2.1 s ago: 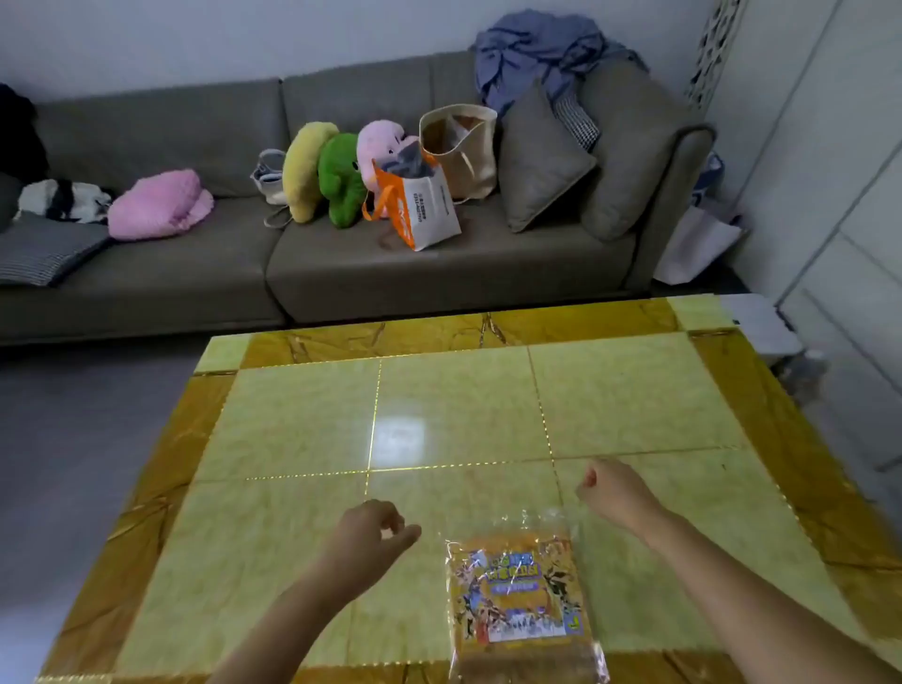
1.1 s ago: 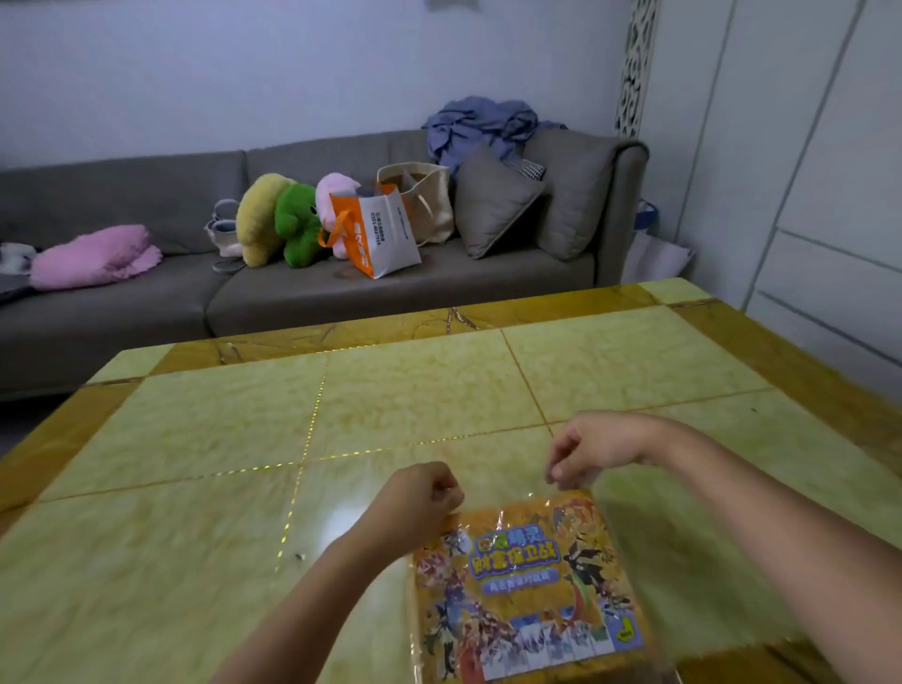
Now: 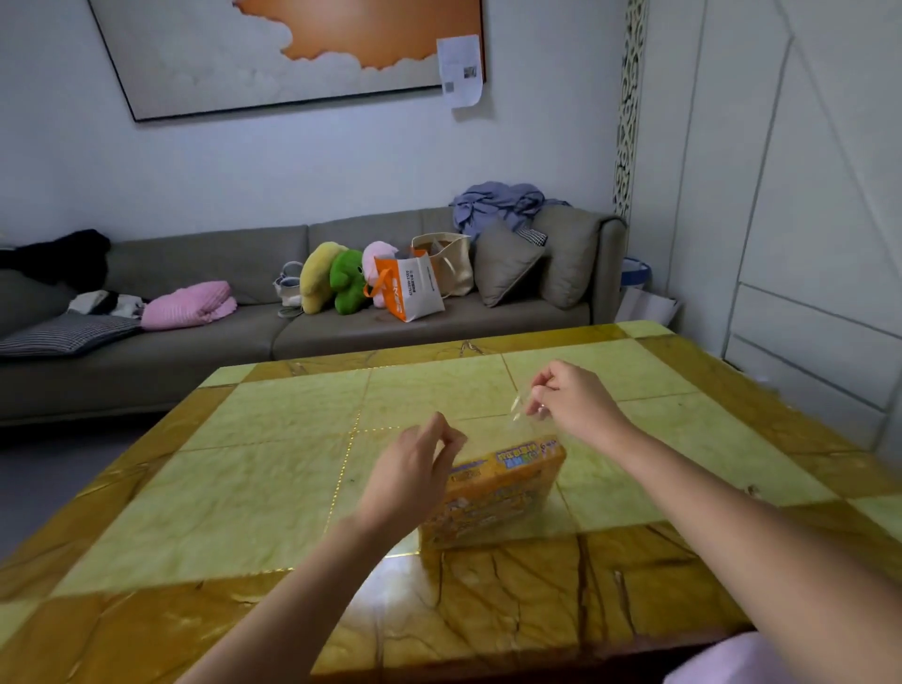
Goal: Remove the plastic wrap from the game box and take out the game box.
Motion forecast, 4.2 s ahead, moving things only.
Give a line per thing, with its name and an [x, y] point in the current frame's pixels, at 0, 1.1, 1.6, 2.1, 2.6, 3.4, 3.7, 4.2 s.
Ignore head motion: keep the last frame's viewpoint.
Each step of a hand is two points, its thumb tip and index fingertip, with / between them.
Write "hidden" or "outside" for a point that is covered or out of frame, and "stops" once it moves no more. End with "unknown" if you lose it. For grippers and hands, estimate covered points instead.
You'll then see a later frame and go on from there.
orange game box: [493, 494] [466, 525] [465, 524] [472, 521] [470, 524] [478, 516] [484, 490] [567, 472]
clear plastic wrap: [493, 472] [501, 550] [552, 536] [565, 544] [525, 557] [532, 551] [528, 542] [405, 490]
left hand: [458, 435]/[451, 442] [492, 517]/[467, 485] [497, 519]/[472, 485] [463, 508]/[448, 479] [385, 534]/[389, 545] [413, 512]/[419, 520] [411, 496]/[427, 507] [322, 466]/[331, 470]
right hand: [538, 388]/[531, 391] [502, 491]/[509, 500] [573, 457]/[576, 471] [600, 495]/[596, 484] [544, 526]/[548, 532] [533, 505]/[537, 515] [547, 493]/[552, 496] [627, 488]/[623, 492]

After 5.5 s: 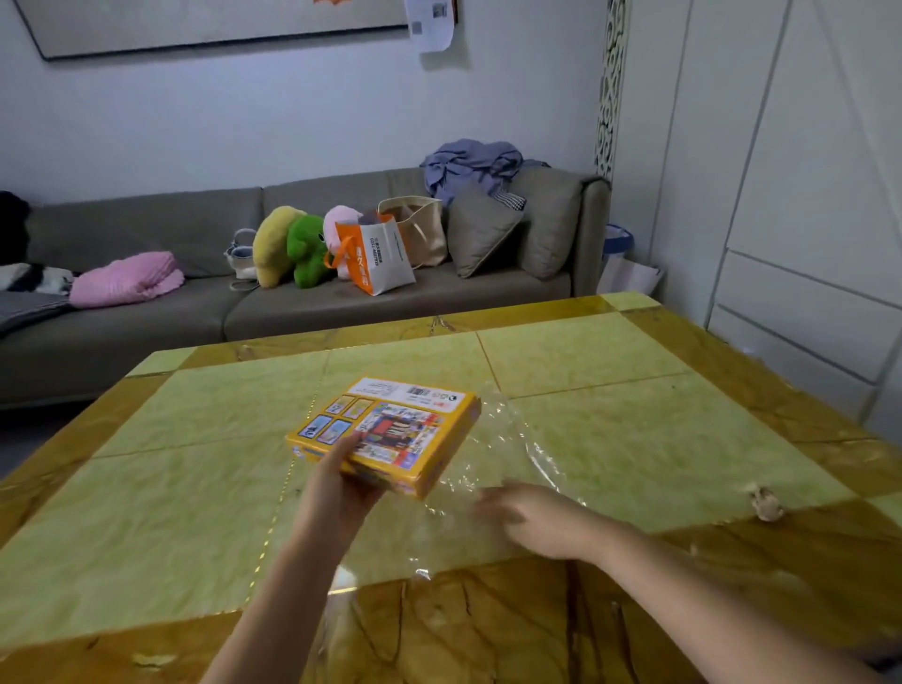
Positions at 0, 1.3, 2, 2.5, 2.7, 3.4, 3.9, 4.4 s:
orange game box: [385, 433] [434, 504] [412, 536] [419, 536] [415, 530] [434, 538] [430, 545] [416, 541]
clear plastic wrap: [479, 494] [666, 429] stops
left hand: [368, 437]/[378, 430] [453, 552]/[466, 482] [397, 505]/[339, 482] [380, 502]/[349, 490] [373, 498]/[357, 498] [356, 480]/[376, 511] [356, 482]/[367, 498] [340, 490]/[347, 504]
right hand: [487, 511]/[469, 503] [489, 469]/[484, 477] [478, 523]/[461, 506] [485, 510]/[474, 502] [499, 499]/[492, 503] [501, 509]/[489, 502] [500, 515]/[499, 511] [534, 476]/[532, 478]

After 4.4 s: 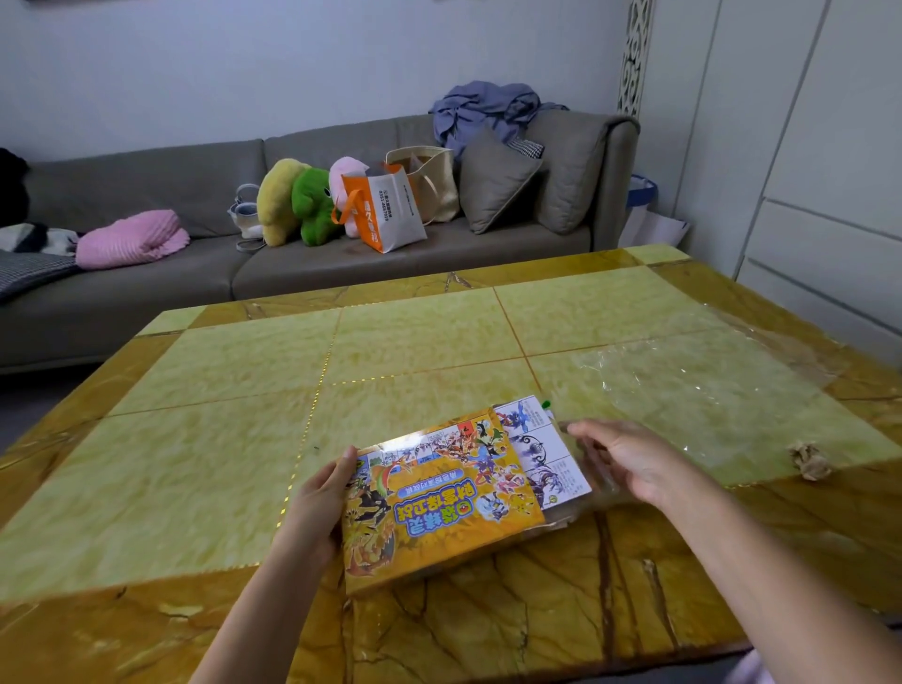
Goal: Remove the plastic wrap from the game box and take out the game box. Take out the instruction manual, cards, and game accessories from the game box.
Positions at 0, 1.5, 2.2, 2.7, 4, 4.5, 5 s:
orange game box: [440, 498] [383, 406] [585, 327] [688, 372] [683, 379] stops
folded colorful game board: [536, 454] [513, 493] [517, 490] [521, 479] [490, 449] [487, 437] [454, 382]
clear plastic tray: [575, 482] [528, 522] [511, 507] stops
left hand: [360, 446]/[367, 461] [356, 467]/[370, 447] [580, 466]/[558, 429] [550, 540]/[559, 453] [443, 460]/[435, 451] [422, 435]/[434, 430] [406, 409]/[418, 405]
right hand: [563, 432]/[560, 435] [561, 472]/[561, 431] [662, 350]/[660, 349] [769, 312]/[775, 345] [530, 437]/[548, 420] [536, 427]/[534, 424] [556, 410]/[548, 406]

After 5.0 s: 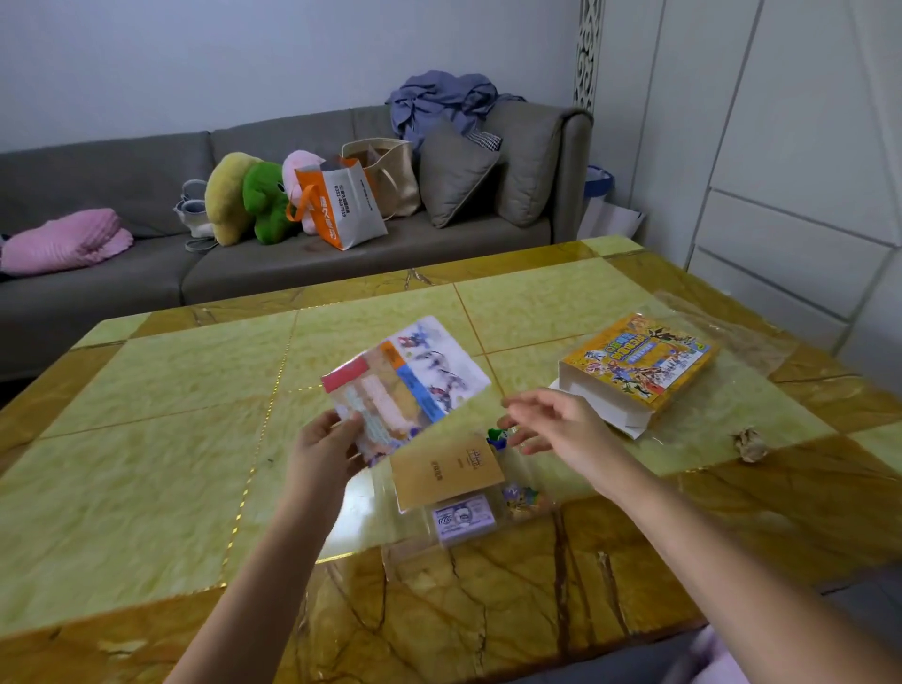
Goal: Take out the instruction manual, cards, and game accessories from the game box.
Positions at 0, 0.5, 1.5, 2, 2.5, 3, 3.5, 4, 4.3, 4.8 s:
folded colorful game board: [406, 388] [293, 447] [285, 450] stops
tan instruction booklet: [445, 471] [436, 473] [272, 529] stops
stack of purple play money: [464, 518] [464, 518] [442, 525] [441, 510] [452, 483] [451, 475] [459, 461] [491, 444] [428, 441] [384, 456]
deck of yellow cards: hidden hidden [433, 467] [433, 467] [432, 428] [424, 429] [414, 435] [437, 469] stops
clear plastic tray: [465, 508] [465, 508] [465, 508] [443, 481] [437, 453] [432, 452] [424, 456] [466, 483] [466, 494] [466, 494]
bunch of small colorful tokens: [521, 498] hidden hidden hidden [513, 442] hidden hidden hidden hidden hidden
bunch of colorful pawns: [498, 437] [498, 437] [498, 437] [498, 437] [486, 386] [480, 384] [471, 388] hidden hidden hidden
left hand: [358, 418]/[371, 413] [249, 475]/[199, 449] [263, 477]/[262, 471] [427, 498]/[446, 516] [446, 514]/[452, 482] [438, 519]/[434, 478] [439, 512]/[426, 481] [441, 489]/[449, 521] [380, 450]/[400, 489] [376, 454]/[395, 435]
right hand: [509, 411]/[502, 407] [466, 485]/[452, 440] [423, 555]/[429, 524] [443, 538]/[447, 527] [416, 491]/[464, 451] [419, 477]/[457, 425] [427, 477]/[455, 429] [474, 437]/[487, 417] [407, 452]/[430, 415] [384, 467]/[394, 444]

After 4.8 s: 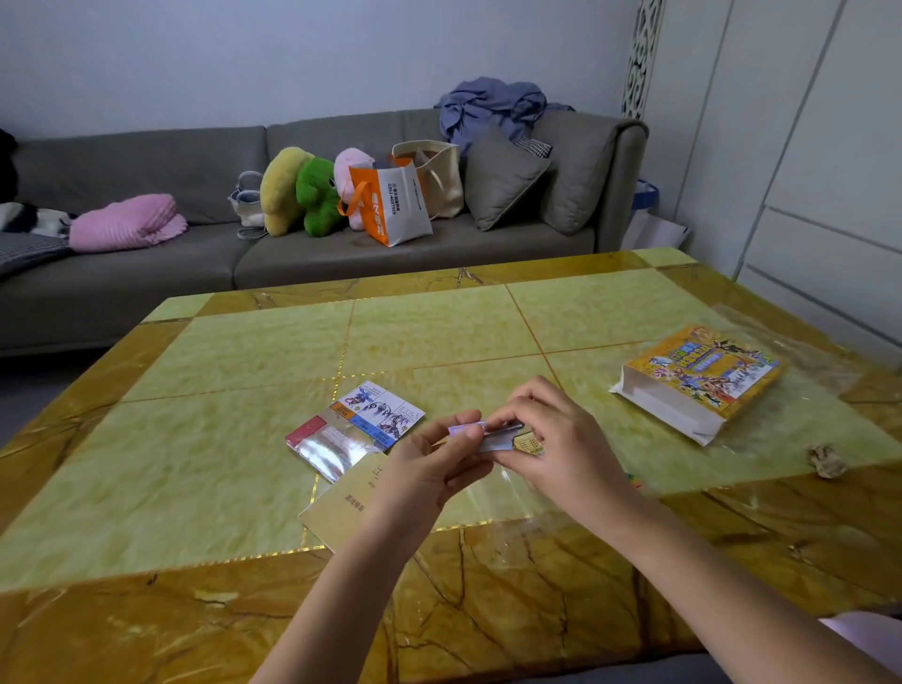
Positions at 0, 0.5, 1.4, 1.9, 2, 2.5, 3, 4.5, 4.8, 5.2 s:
stack of purple play money: [488, 434] [477, 473] [238, 526] [234, 544] stops
deck of yellow cards: [528, 444] [528, 444] [528, 444] [541, 458] [542, 457] [585, 433] [602, 407] [564, 468] [446, 451] [195, 481]
clear plastic tray: [536, 484] [536, 484] [536, 484] [536, 484] [536, 484] [579, 461] [572, 426] [547, 483] stops
bunch of colorful pawns: hidden [578, 421] [578, 421] [578, 421] [578, 421] [578, 421] [607, 385] [584, 435] stops
left hand: [479, 432]/[487, 418] [491, 492]/[501, 465] [260, 537]/[232, 543] [431, 480]/[427, 492] [481, 481]/[467, 501] [544, 470]/[535, 473] [566, 475]/[571, 424] [535, 479]/[550, 489] [425, 473]/[435, 473] [175, 504]/[183, 511]
right hand: [481, 447]/[490, 426] [478, 469]/[467, 458] [480, 485]/[475, 478] [550, 463]/[540, 446] [553, 465]/[540, 447] [572, 451]/[569, 446] [571, 424]/[586, 388] [561, 478]/[535, 465] [555, 466]/[537, 423] [564, 463]/[554, 452]

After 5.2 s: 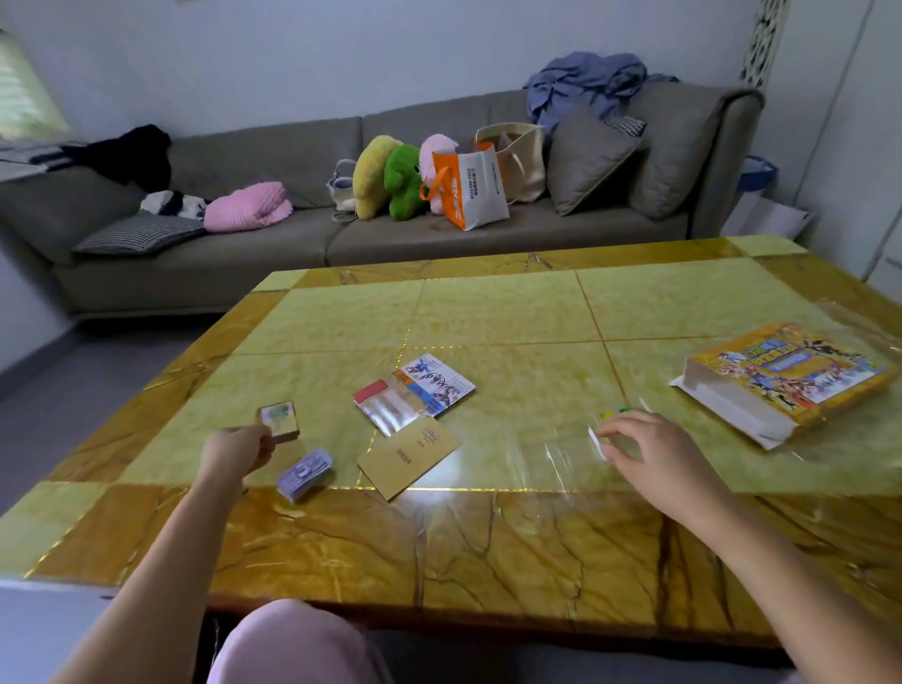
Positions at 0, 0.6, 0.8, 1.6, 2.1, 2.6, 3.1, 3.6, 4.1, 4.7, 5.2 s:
deck of yellow cards: [279, 420] [276, 438] stops
clear plastic tray: [581, 465] [585, 464] [584, 460] [559, 447] [543, 447] [545, 450] [547, 448] [545, 453] [528, 476] [516, 477] [520, 479]
bunch of small colorful tokens: hidden [664, 480] [660, 484] hidden hidden [593, 464] [609, 467] [624, 469] [638, 472] [666, 475] [666, 475]
bunch of colorful pawns: [617, 413] [625, 420] [623, 422] [589, 409] [589, 409] [589, 409] [589, 409] [589, 409] [578, 443] hidden hidden
left hand: [263, 437]/[269, 443] [357, 394]/[361, 386] [504, 426]/[496, 418] [558, 470]/[565, 471] [531, 461]/[542, 456] [533, 468]/[541, 458] [543, 475]/[552, 464] [530, 482]/[535, 474] [483, 485]/[507, 484] [465, 484]/[490, 481] [470, 489]/[492, 485]
right hand: [600, 444]/[592, 434] [647, 435]/[649, 411] [662, 436]/[655, 411] [588, 488]/[593, 455] [559, 462]/[584, 469] [544, 472]/[593, 472] [575, 419]/[613, 457] [632, 440]/[631, 476] [629, 427]/[633, 438] [533, 447]/[548, 446] [551, 444]/[569, 462]

